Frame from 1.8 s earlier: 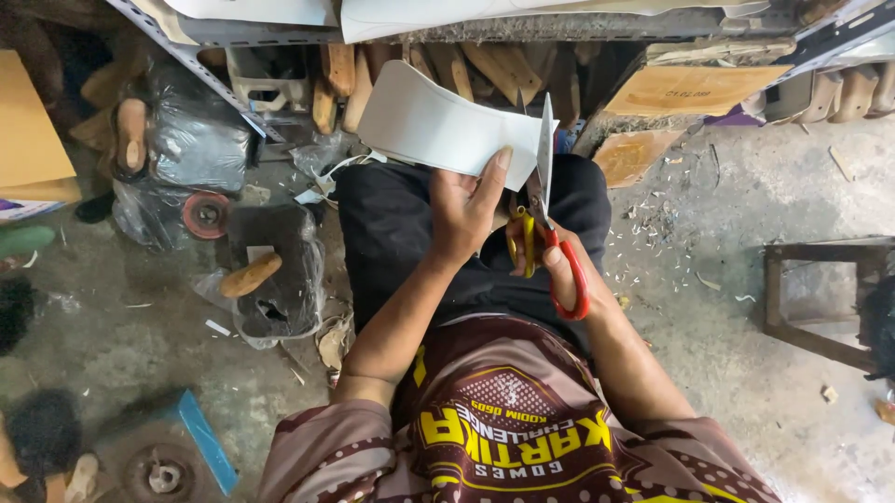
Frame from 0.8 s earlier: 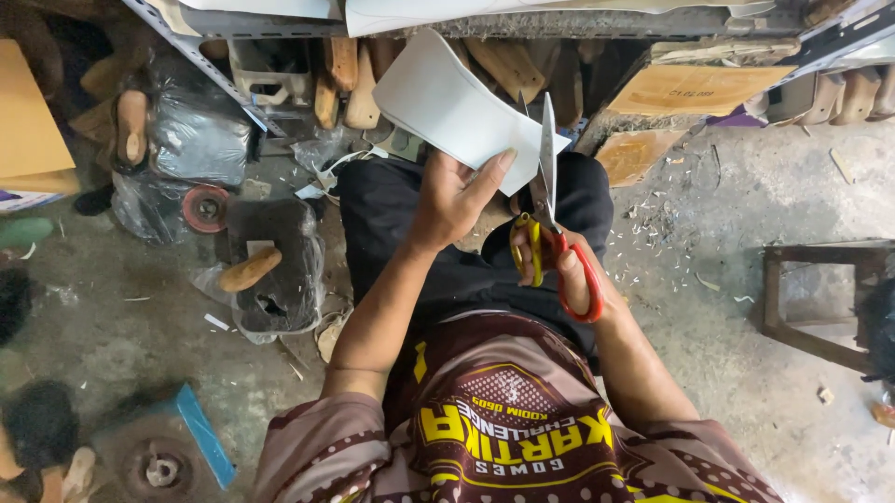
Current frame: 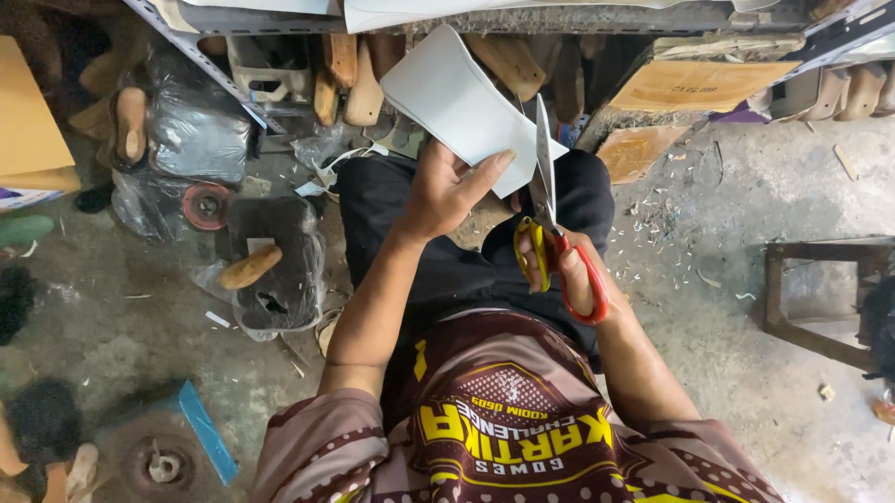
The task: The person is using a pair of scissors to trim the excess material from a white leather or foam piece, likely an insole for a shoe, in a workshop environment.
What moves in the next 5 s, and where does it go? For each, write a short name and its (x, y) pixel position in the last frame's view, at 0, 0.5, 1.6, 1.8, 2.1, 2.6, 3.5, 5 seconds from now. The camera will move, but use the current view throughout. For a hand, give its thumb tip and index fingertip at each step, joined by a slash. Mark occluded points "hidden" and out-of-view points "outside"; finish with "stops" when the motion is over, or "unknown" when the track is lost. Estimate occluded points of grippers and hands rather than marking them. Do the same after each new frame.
white insole sheet: (466, 112) (465, 111) (476, 82) (475, 82) (472, 87) (470, 89) (475, 62) (486, 85)
scissors with red and yellow handles: (547, 219) (546, 226) (539, 221) (539, 222) (539, 223) (539, 224) (543, 225) (554, 248)
left hand: (509, 161)/(506, 120) (498, 163)/(501, 122) (491, 116)/(494, 117) (491, 112)/(496, 113) (488, 118)/(493, 121) (487, 113)/(488, 125) (494, 87)/(481, 79) (505, 118)/(491, 99)
right hand: (566, 254)/(515, 251) (564, 258)/(521, 262) (554, 252)/(507, 252) (553, 253)/(508, 255) (550, 251)/(509, 256) (546, 251)/(516, 262) (550, 252)/(516, 264) (537, 241)/(525, 276)

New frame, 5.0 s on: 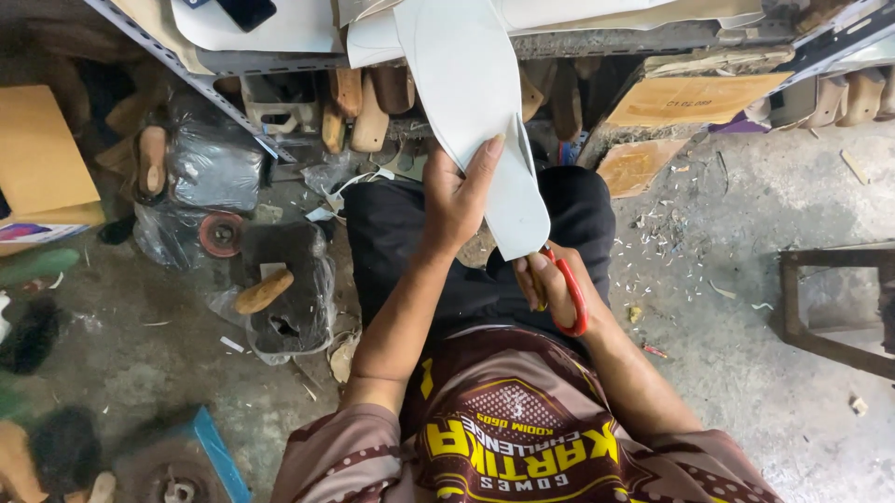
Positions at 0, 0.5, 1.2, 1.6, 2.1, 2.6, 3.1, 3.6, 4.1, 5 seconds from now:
white insole sheet: (477, 112) (484, 126) (489, 137) (493, 140) (497, 149) (497, 153) (496, 155) stops
scissors with red and yellow handles: (551, 263) (562, 268) (561, 266) (563, 264) (565, 265) (569, 262) (570, 264) (572, 265) (558, 228) (550, 206)
left hand: (496, 141)/(483, 124) (511, 157)/(501, 138) (518, 170)/(505, 149) (522, 176)/(512, 153) (490, 142)/(484, 140) (497, 143)/(495, 148) (493, 143)/(489, 150) (495, 145)/(491, 152) (504, 152)/(498, 167) (492, 132)/(485, 142)
right hand: (534, 257)/(524, 291) (535, 257)/(520, 283) (540, 251)/(509, 289) (551, 244)/(517, 281) (549, 246)/(526, 293) (554, 252)/(527, 290) (555, 252)/(528, 290) (555, 252)/(536, 297) (563, 260)/(537, 280) (534, 245)/(531, 245)

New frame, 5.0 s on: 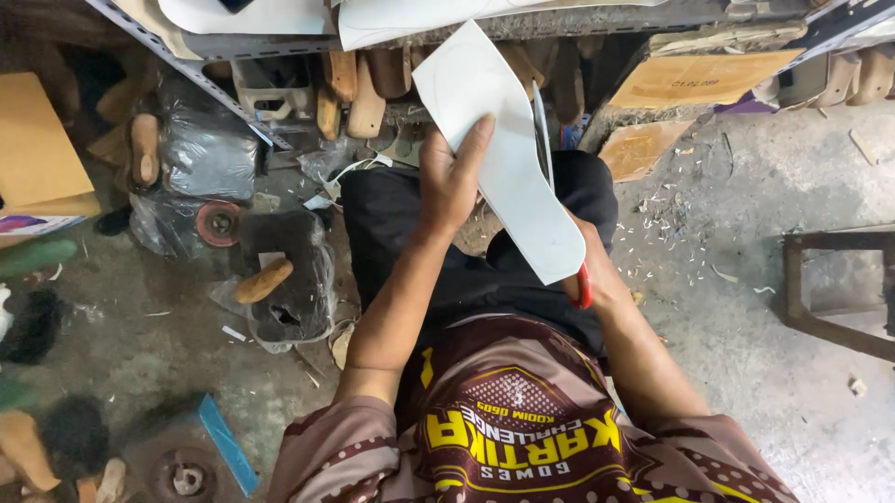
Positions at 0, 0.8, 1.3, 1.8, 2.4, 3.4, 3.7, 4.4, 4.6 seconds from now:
white insole sheet: (498, 147) (506, 157) (507, 161) (505, 162) (500, 161) (506, 172) stops
scissors with red and yellow handles: (551, 193) (556, 197) (562, 215) (558, 214) stops
left hand: (491, 117)/(483, 127) (498, 133)/(498, 134) (508, 138)/(503, 142) (504, 143)/(500, 146) (504, 139)/(502, 144) (517, 155)/(509, 171) (520, 155)/(506, 176) (521, 131)/(503, 159) (524, 131)/(505, 157)
right hand: (535, 234)/(532, 233) (533, 242)/(540, 247) (545, 238)/(548, 250) (554, 232)/(552, 251) (551, 235)/(553, 251) (562, 238)/(535, 247) (563, 234)/(535, 248) (562, 244)/(529, 242) (560, 242)/(526, 244)

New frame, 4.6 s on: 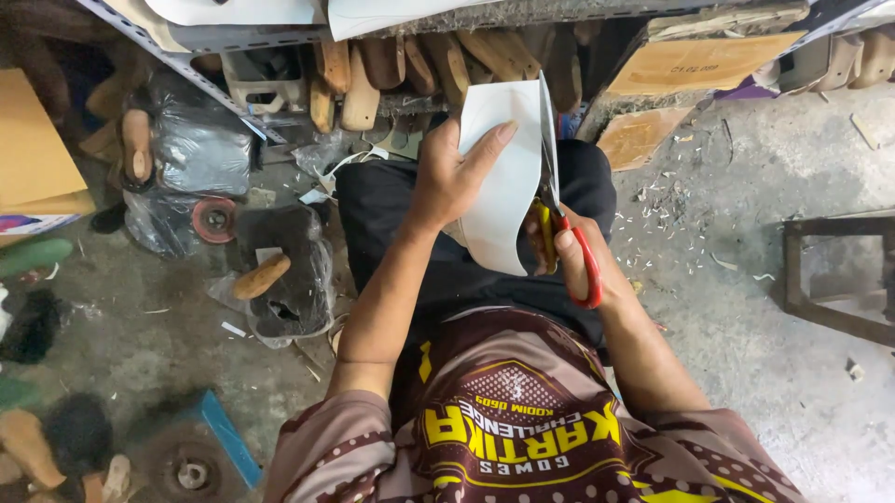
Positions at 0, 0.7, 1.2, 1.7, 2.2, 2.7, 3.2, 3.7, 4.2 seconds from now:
white insole sheet: (503, 168) (494, 185) (486, 187) (476, 196) (462, 198) (451, 202) (470, 109) (473, 88) (458, 110)
scissors with red and yellow handles: (551, 204) (553, 204) (560, 206) (562, 208) (567, 213) (572, 221) (592, 180) (544, 194) (555, 183)
left hand: (519, 122)/(501, 149) (522, 133)/(494, 164) (524, 139)/(496, 169) (520, 153)/(498, 173) (506, 166)/(488, 179) (499, 175)/(479, 184) (398, 119)/(471, 129) (515, 110)/(494, 86) (520, 108)/(520, 101)
right hand: (558, 234)/(523, 236) (561, 239)/(529, 238) (569, 236)/(542, 254) (571, 245)/(551, 250) (574, 244)/(563, 256) (577, 244)/(581, 259) (613, 203)/(559, 224) (555, 224)/(512, 232) (565, 219)/(515, 209)

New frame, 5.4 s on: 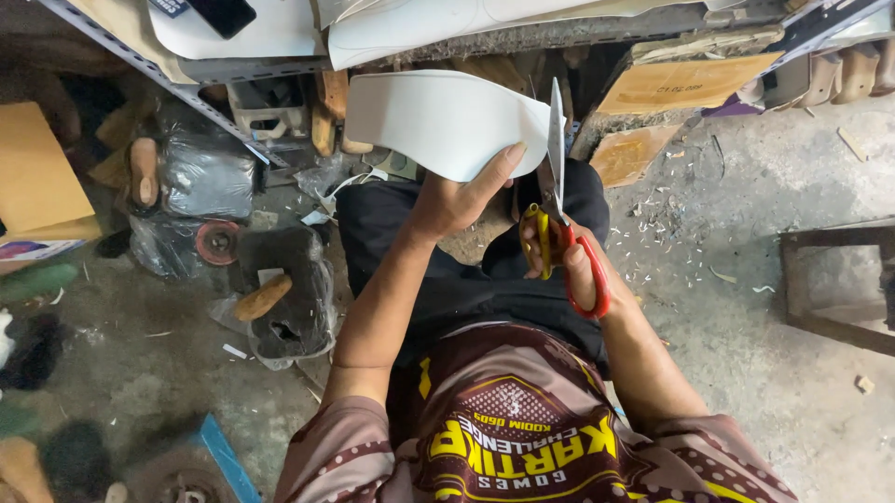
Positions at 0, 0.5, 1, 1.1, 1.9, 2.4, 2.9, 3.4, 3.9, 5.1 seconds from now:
white insole sheet: (447, 122) (447, 117) (450, 96) (453, 95) (456, 87) (459, 91) (477, 101) (473, 103) (478, 115) (480, 127)
scissors with red and yellow handles: (555, 210) (556, 216) (552, 221) (550, 222) (548, 221) (547, 222) (551, 218) (550, 223) stops
left hand: (514, 156)/(522, 149) (506, 160)/(515, 146) (497, 145)/(491, 139) (479, 119)/(474, 124) (487, 123)/(492, 147) (492, 126)/(492, 145) (505, 144)/(499, 165) (498, 143)/(497, 155) (490, 132)/(485, 134) (496, 133)/(486, 151)
right hand: (570, 254)/(521, 239) (573, 251)/(532, 250) (568, 250)/(534, 260) (562, 249)/(527, 259) (561, 248)/(518, 251) (560, 252)/(522, 255) (561, 246)/(518, 249) (560, 249)/(527, 258) (565, 264)/(520, 256) (562, 261)/(530, 264)

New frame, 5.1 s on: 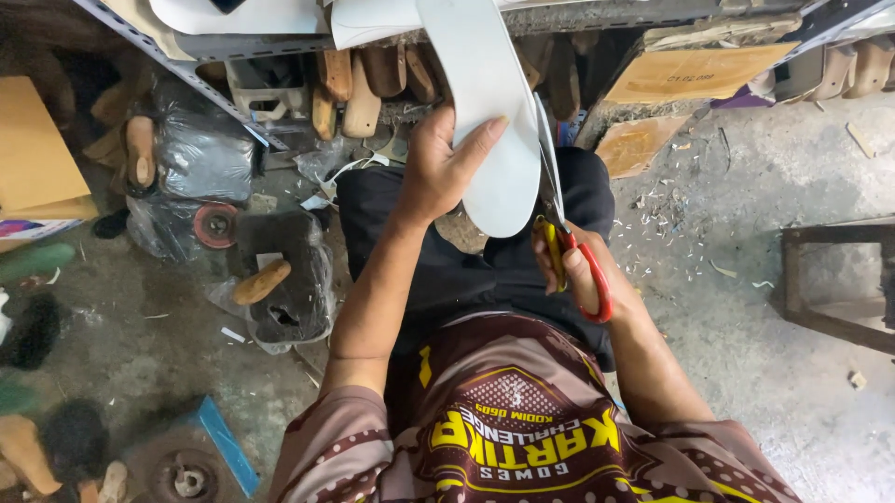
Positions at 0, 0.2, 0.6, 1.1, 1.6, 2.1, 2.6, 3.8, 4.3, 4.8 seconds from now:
white insole sheet: (491, 112) (496, 115) (492, 118) (497, 128) (495, 132) (505, 143) (503, 140) (511, 159) (509, 157) (514, 167)
left hand: (508, 119)/(496, 138) (509, 133)/(490, 150) (507, 127)/(493, 144) (504, 115)/(473, 141) (500, 115)/(496, 112) (520, 125)/(509, 143) (515, 120)/(504, 132) (509, 116)/(503, 122) (507, 116)/(495, 135) (514, 111)/(505, 135)
right hand: (570, 252)/(536, 254) (570, 251)/(533, 248) (563, 245)/(539, 260) (563, 249)/(535, 259) (559, 248)/(539, 263) (557, 241)/(535, 258) (559, 237)/(544, 266) (560, 241)/(542, 279) (555, 240)/(544, 273) (564, 235)/(530, 252)

